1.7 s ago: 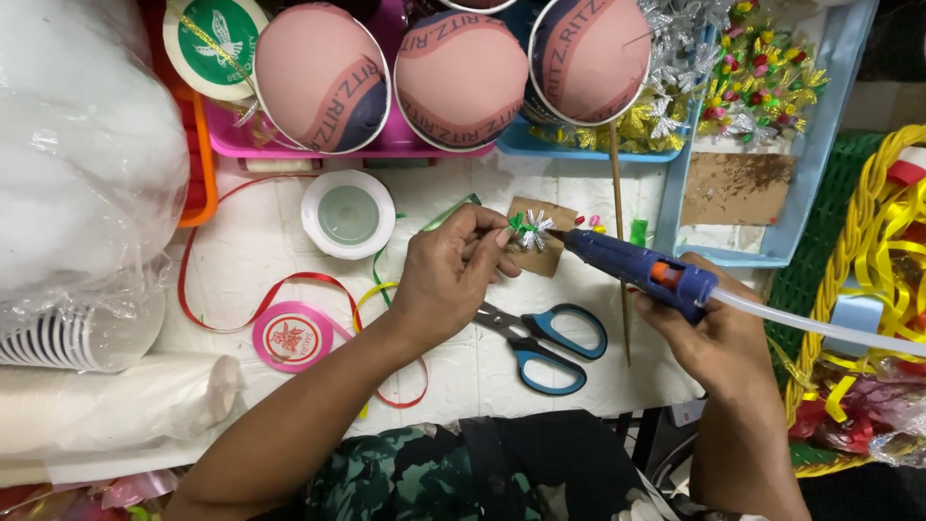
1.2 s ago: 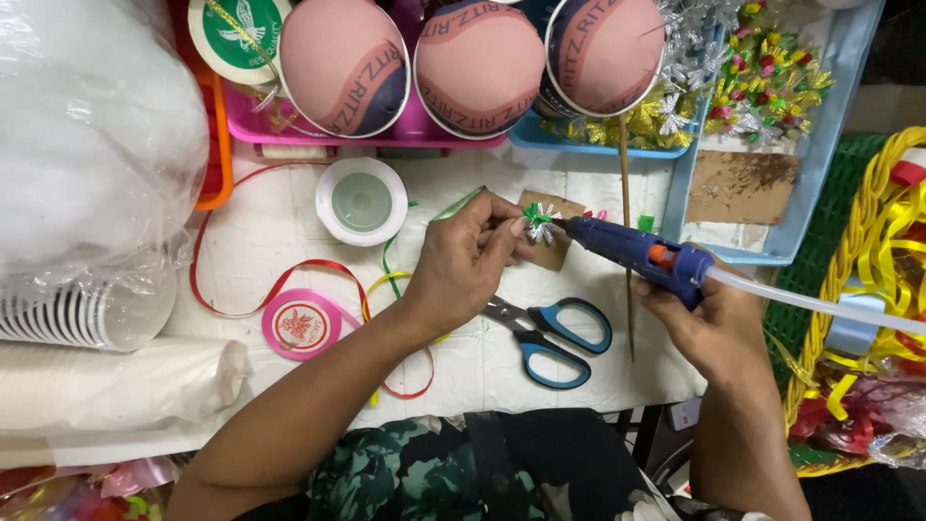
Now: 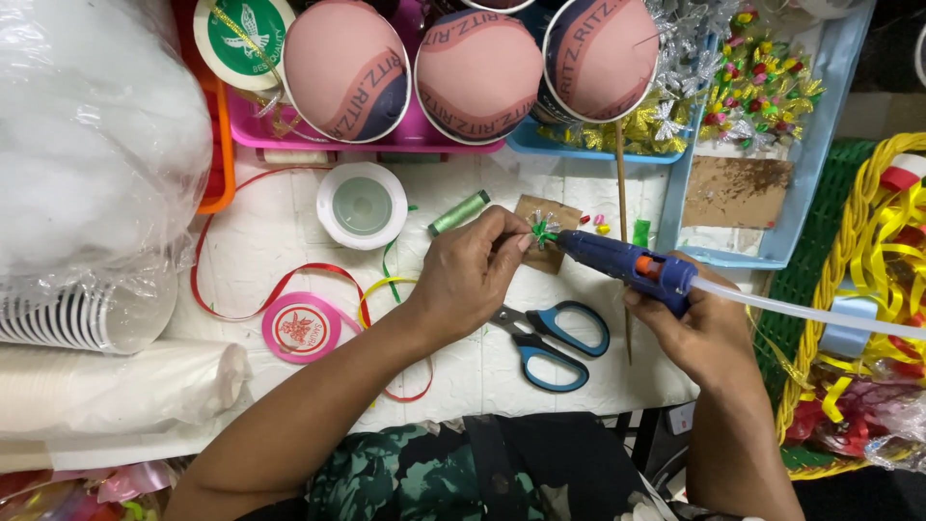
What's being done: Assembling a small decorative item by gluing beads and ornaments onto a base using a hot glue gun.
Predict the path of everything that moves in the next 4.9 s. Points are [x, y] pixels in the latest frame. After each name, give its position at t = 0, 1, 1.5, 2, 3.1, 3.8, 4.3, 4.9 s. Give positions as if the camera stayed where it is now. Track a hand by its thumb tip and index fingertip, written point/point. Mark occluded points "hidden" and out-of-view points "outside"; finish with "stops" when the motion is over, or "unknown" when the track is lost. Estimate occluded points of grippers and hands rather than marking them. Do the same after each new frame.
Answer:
blue hot glue gun: [637, 266] [639, 265] [638, 265] [641, 264] [634, 268] [640, 266] [636, 259] [660, 254]
right hand: [633, 296]/[640, 283] [636, 297]/[640, 292] [633, 298]/[639, 303] [636, 309]/[646, 310] [632, 308]/[644, 309] [633, 291]/[655, 302] [633, 291]/[648, 309] [651, 287]/[661, 284]

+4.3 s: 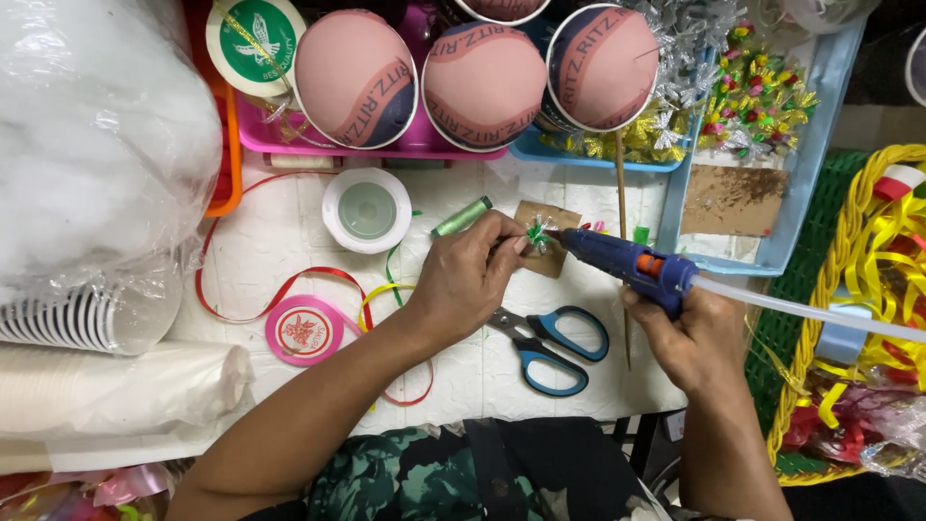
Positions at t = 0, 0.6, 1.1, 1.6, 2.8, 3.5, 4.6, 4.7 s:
blue hot glue gun: [635, 265] [660, 261] [671, 264] [680, 266] [678, 270] [678, 269] [661, 261] [665, 261]
left hand: [517, 238]/[519, 240] [519, 238]/[523, 243] [531, 240]/[532, 233] [530, 239]/[531, 236] [529, 235]/[525, 258] [536, 236]/[526, 266] [527, 244]/[529, 226] [530, 250]/[526, 230]
right hand: [632, 296]/[647, 314] [650, 292]/[660, 289] [651, 296]/[657, 278] [656, 298]/[663, 281] [651, 300]/[657, 287] [651, 300]/[658, 289] [642, 299]/[645, 290] [644, 298]/[650, 294]

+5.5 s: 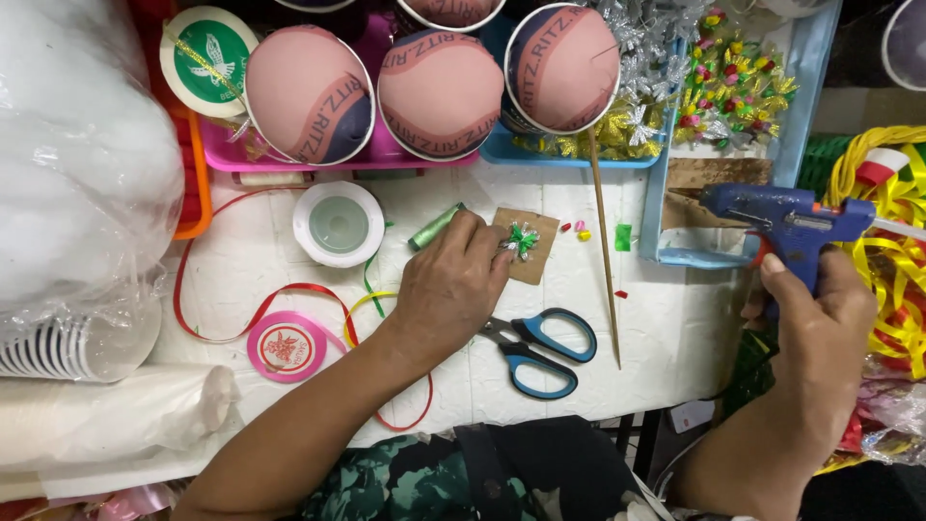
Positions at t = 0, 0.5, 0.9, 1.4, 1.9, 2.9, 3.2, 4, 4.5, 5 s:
blue hot glue gun: [783, 220] [749, 222] [700, 200] stops
long wooden stick: [603, 243] [603, 243] [605, 238] [792, 259] [716, 243] [708, 234] stops
right hand: [770, 262]/[774, 271] [787, 256]/[803, 261] [591, 237]/[618, 232] [815, 230]/[796, 250] [725, 237]/[751, 238] [733, 222]/[754, 219] [724, 221]/[745, 225] [718, 221]/[732, 224] [718, 228]/[745, 226] [724, 226]/[744, 223]

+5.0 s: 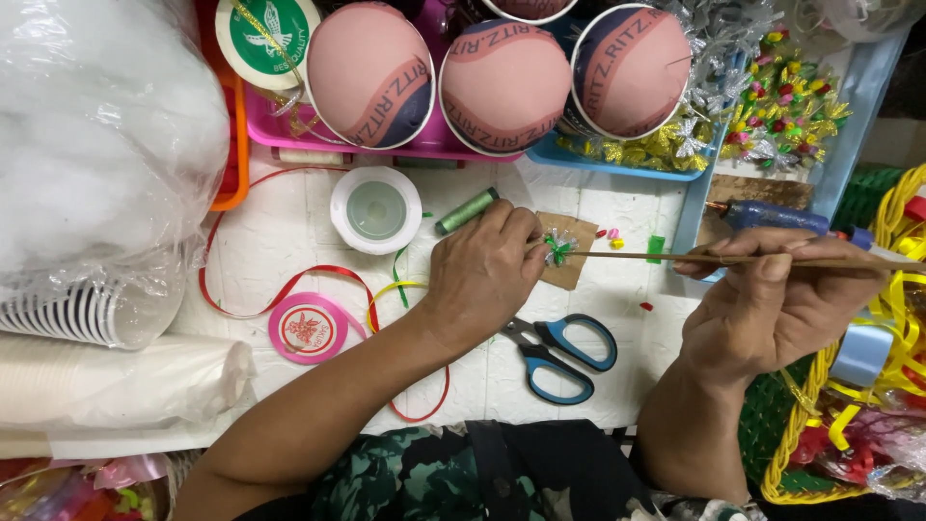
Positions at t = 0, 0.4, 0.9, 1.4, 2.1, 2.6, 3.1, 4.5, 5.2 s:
long wooden stick: [752, 259] [753, 256] [752, 249] [756, 247] [751, 231] [748, 226] [751, 222] [754, 222] [757, 217]
left hand: [541, 248]/[529, 240] [544, 244]/[546, 233] [542, 239]/[536, 241] [539, 239]/[532, 241] [536, 237]/[534, 239] [536, 238]/[533, 241] [531, 234]/[541, 220] [536, 238]/[534, 234] [539, 237]/[533, 228]
right hand: [779, 250]/[801, 249] [778, 245]/[798, 247] [785, 236]/[807, 241] [835, 237]/[844, 247] [790, 218]/[801, 219] [784, 213]/[803, 214] [783, 209]/[806, 206] [786, 207]/[801, 210] [788, 202]/[800, 209]

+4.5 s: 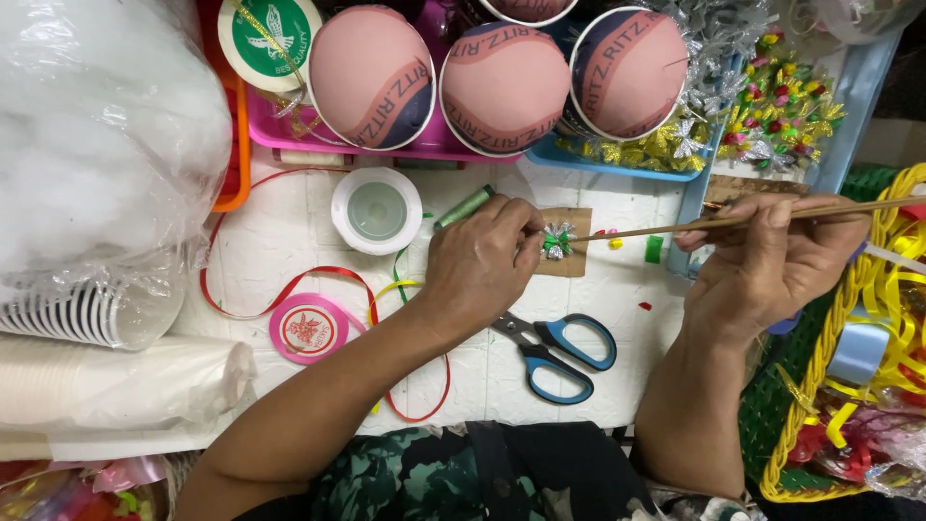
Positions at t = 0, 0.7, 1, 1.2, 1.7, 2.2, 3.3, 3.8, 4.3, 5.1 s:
green and silver ribbon ornament: [557, 240] [559, 237] [560, 237] [559, 238] [560, 236] [561, 236] [565, 235] [567, 236] [564, 245] [507, 256]
long wooden stick: [750, 220] [753, 216] [754, 223] [754, 225] [758, 226] [763, 236] [774, 224] [773, 222] [772, 230] [734, 236]
small cardboard square: [560, 243] [560, 243] [560, 243] [560, 243] [560, 243] [560, 243] [560, 243] [560, 243] [563, 246] [510, 257]
left hand: [534, 238]/[532, 233] [538, 236]/[532, 228] [541, 248]/[541, 248] [541, 239]/[542, 233] [540, 242]/[535, 220] [542, 243]/[536, 216] [541, 239]/[537, 214] [547, 230]/[568, 211] [555, 238]/[549, 218] [503, 266]/[496, 230]
right hand: [782, 205]/[796, 208] [783, 200]/[795, 207] [781, 213]/[795, 218] [781, 214]/[796, 217] [784, 215]/[796, 217] [822, 228]/[830, 230] [795, 212]/[813, 217] [806, 207]/[819, 213] [790, 218]/[810, 223] [723, 232]/[741, 228]

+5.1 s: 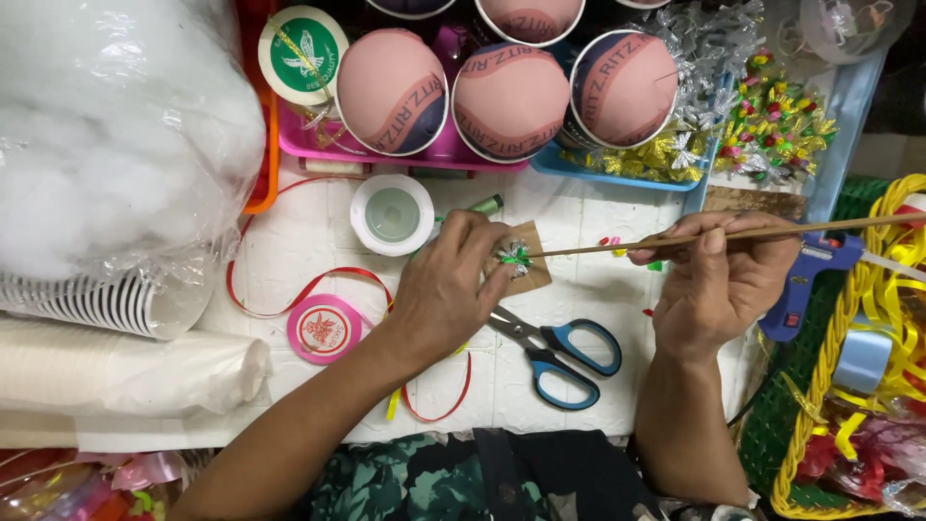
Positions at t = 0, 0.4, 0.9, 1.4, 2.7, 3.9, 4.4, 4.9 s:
left hand: [510, 268]/[504, 233] [504, 257]/[502, 248] [508, 259]/[499, 253] [507, 264]/[498, 251] [493, 253]/[496, 246] [500, 265]/[497, 251] stops
right hand: [718, 232]/[735, 228] [712, 225]/[728, 224] [710, 225]/[722, 223] [722, 227]/[742, 230] [711, 220]/[731, 218] [708, 214]/[733, 205] stops

